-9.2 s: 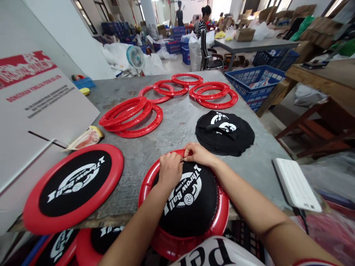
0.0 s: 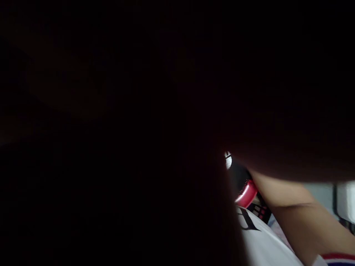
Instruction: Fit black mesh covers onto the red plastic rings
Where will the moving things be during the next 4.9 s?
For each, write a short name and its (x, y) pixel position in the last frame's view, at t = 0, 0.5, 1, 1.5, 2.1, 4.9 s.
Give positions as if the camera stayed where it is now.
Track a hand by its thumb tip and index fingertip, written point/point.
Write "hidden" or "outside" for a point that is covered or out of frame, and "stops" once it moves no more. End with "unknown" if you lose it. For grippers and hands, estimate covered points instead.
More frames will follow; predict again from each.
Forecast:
red ring with black mesh cover: (239, 181) (243, 181) (241, 179) (224, 172) (206, 165) (200, 167)
right hand: (202, 128)/(201, 128) (203, 128)/(202, 129) (203, 129)/(202, 129) (202, 129)/(202, 129) (203, 128)/(204, 129) (206, 118)/(208, 118)

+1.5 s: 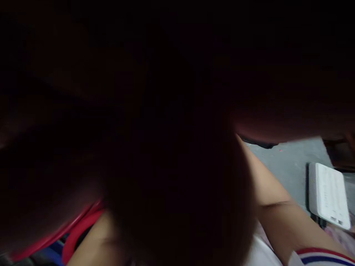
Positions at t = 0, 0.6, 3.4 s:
red ring with black mesh cover: (213, 174) (196, 167) (190, 169)
right hand: (193, 131)/(193, 131) (193, 130)/(194, 131) (196, 120)/(199, 120)

